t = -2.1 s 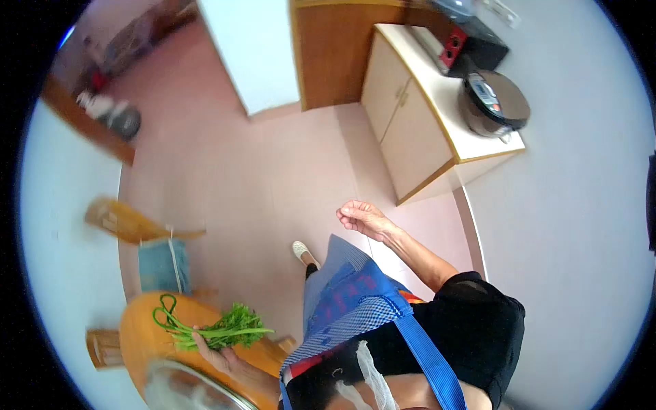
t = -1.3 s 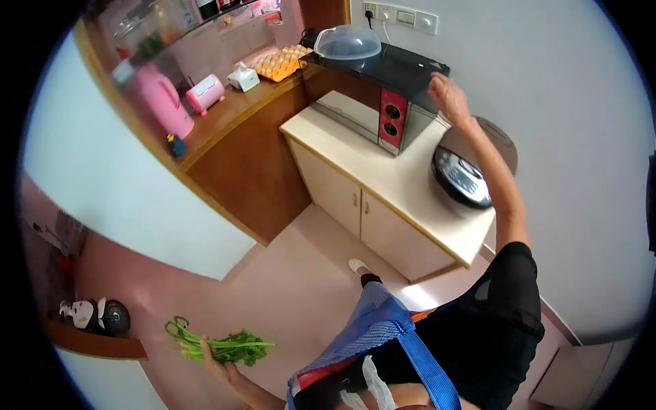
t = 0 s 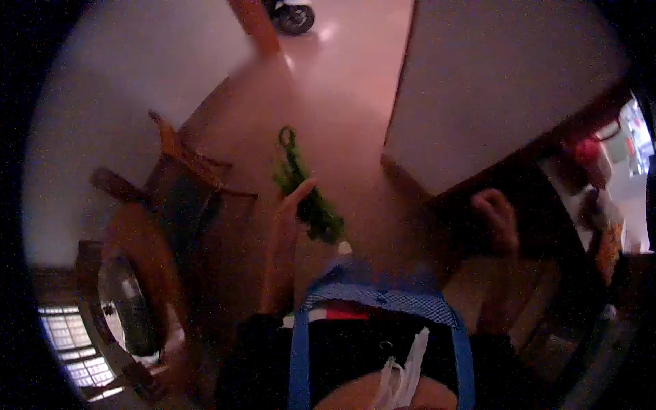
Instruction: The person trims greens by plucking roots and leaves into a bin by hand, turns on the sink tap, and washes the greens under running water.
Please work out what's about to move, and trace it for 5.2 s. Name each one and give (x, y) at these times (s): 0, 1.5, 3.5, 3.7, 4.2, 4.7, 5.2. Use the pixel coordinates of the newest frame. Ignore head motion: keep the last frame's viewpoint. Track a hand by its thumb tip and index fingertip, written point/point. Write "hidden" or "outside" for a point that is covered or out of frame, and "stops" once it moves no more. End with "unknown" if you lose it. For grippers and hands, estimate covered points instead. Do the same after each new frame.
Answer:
bunch of cilantro with roots: (311, 205) (472, 276) (539, 200) (609, 252) (611, 306) (617, 167) (566, 45)
folded long green beans: (292, 159) (525, 263) (520, 404) (558, 395) (543, 398) (627, 316) (646, 175)
left hand: (307, 196)/(312, 187) (493, 262)/(497, 249) (564, 195)/(569, 186) (618, 256)/(619, 251) (619, 313)/(619, 309) (630, 157)/(628, 146) (572, 40)/(566, 35)
right hand: (483, 201)/(481, 198) (524, 264)/(518, 252) outside (556, 409)/(566, 400) (547, 402)/(553, 401) unknown

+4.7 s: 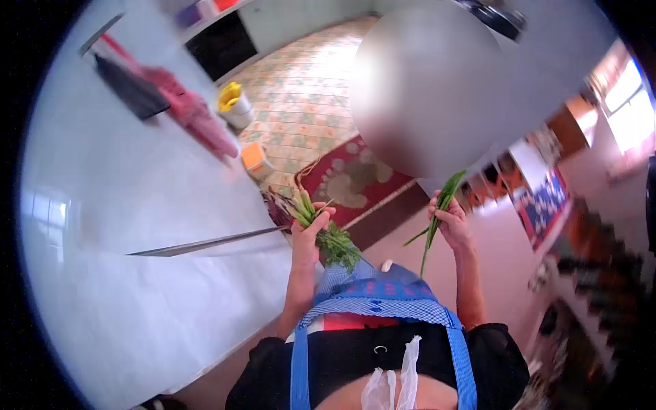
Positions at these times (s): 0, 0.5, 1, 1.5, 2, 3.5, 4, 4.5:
bunch of cilantro with roots: (323, 232) (267, 164) (314, 52) (318, 33) (347, 9) (377, 5) (380, 10) (383, 14)
folded long green beans: (438, 213) (381, 144) (390, 74) (377, 35) (391, 32) (402, 40) (403, 48) (400, 53)
left hand: (326, 214)/(323, 204) (268, 150)/(264, 147) (317, 47)/(314, 47) (317, 29)/(315, 30) (348, 7)/(347, 7) (375, 2)/(373, 3) (377, 7)/(376, 8) (381, 12)/(379, 13)
right hand: (437, 212)/(437, 193) (375, 128)/(373, 119) (391, 57)/(389, 58) (381, 24)/(377, 25) (393, 22)/(393, 24) (403, 35)/(402, 35) (400, 42)/(399, 42) (405, 48)/(406, 48)

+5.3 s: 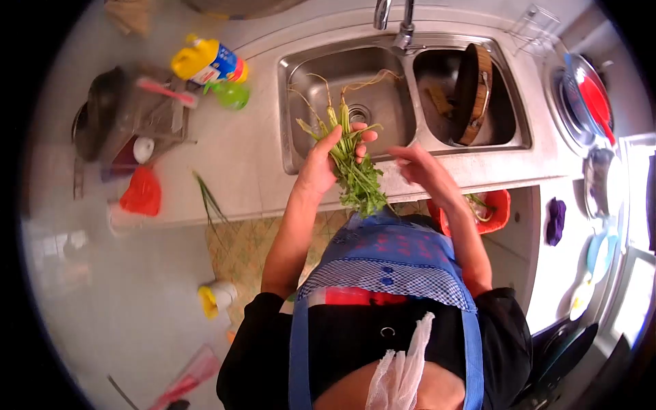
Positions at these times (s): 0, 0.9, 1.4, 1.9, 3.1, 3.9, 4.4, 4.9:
bunch of cilantro with roots: (351, 164) (342, 119) (346, 126) (373, 135) (330, 111) (315, 113) stops
left hand: (336, 124)/(362, 123) (338, 85)/(358, 84) (361, 112)/(367, 104) (377, 128)/(387, 113) (319, 83)/(336, 81) (328, 97)/(329, 88) (325, 101)/(331, 91) (330, 99)/(335, 89)
right hand: (415, 146)/(393, 153) (479, 216)/(487, 213) (337, 103)/(341, 93) (384, 126)/(387, 116) (352, 102)/(351, 99) (342, 102)/(344, 92) (341, 96)/(341, 91) (338, 90)/(337, 86)

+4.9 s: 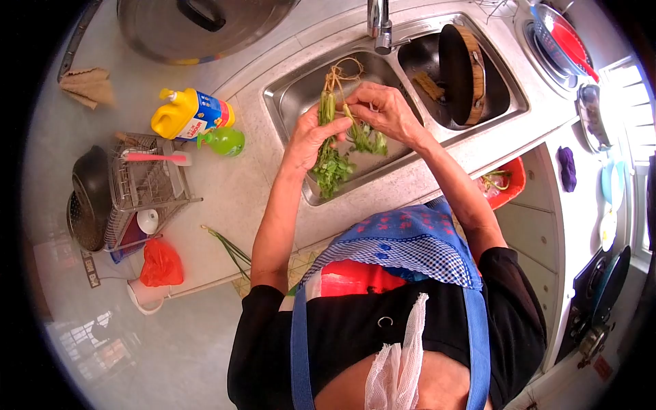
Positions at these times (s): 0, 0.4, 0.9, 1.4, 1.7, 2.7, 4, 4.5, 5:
left hand: (349, 121)/(348, 107) (343, 122)/(338, 107) (350, 124)/(344, 108) (336, 103)/(334, 97) (342, 103)/(341, 94) (341, 110)/(350, 103) (326, 122)/(326, 113) (318, 126)/(326, 117) (322, 128)/(328, 120)
right hand: (354, 108)/(350, 103) (356, 107)/(351, 107) (365, 110)/(367, 105) (528, 168)/(529, 166) (498, 175)/(502, 177) (350, 103)/(349, 102) (345, 112)/(341, 109) (347, 116)/(340, 115) (336, 125)/(337, 128)

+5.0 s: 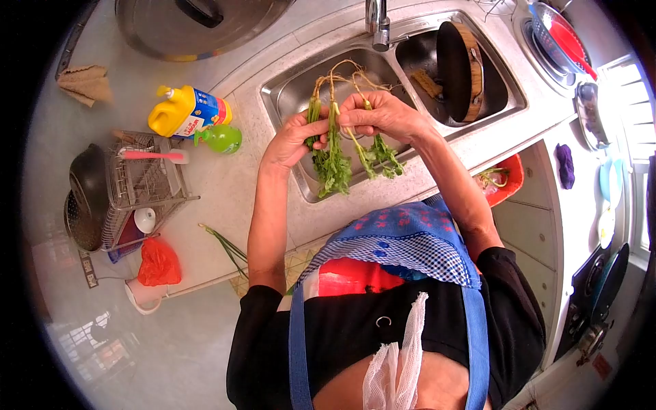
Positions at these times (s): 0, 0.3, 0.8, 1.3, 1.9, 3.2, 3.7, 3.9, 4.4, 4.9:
bunch of cilantro with roots: (338, 149) (338, 149) (337, 147) (328, 151) (329, 149) (329, 140) (336, 139) (329, 143) (321, 149) (325, 148)
left hand: (326, 121)/(332, 114) (328, 123)/(333, 117) (329, 121)/(334, 120) (327, 118)/(327, 123) (337, 123)/(336, 124) (339, 113)/(333, 111) (330, 113)/(330, 108) (324, 113)/(321, 108) (325, 119)/(321, 113) (330, 120)/(327, 112)
right hand: (342, 118)/(343, 121) (340, 121)/(343, 124) (350, 114)/(345, 105) (354, 103)/(353, 106) (368, 96)/(370, 87) (346, 144)/(350, 128) (365, 121)/(354, 124) (360, 117)/(349, 122) (340, 101)/(342, 103) (345, 98)/(348, 109)

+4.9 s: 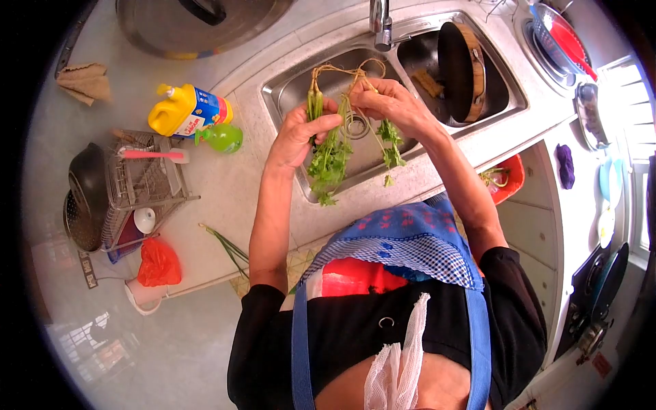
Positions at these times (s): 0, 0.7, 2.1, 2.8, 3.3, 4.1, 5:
bunch of cilantro with roots: (333, 146) (331, 149) (360, 139) (348, 141) (345, 134) (369, 131) (344, 125)
left hand: (338, 118)/(335, 110) (341, 119)/(342, 112) (363, 114)/(359, 101) (318, 95)/(328, 89) (282, 94)/(299, 87) (257, 102)/(259, 95) (310, 99)/(311, 90)
right hand: (355, 96)/(357, 107) (351, 99)/(356, 109) (369, 101)/(363, 94) (337, 108)/(338, 105) (347, 88)/(348, 92) (363, 81)/(354, 86) (331, 93)/(325, 92)

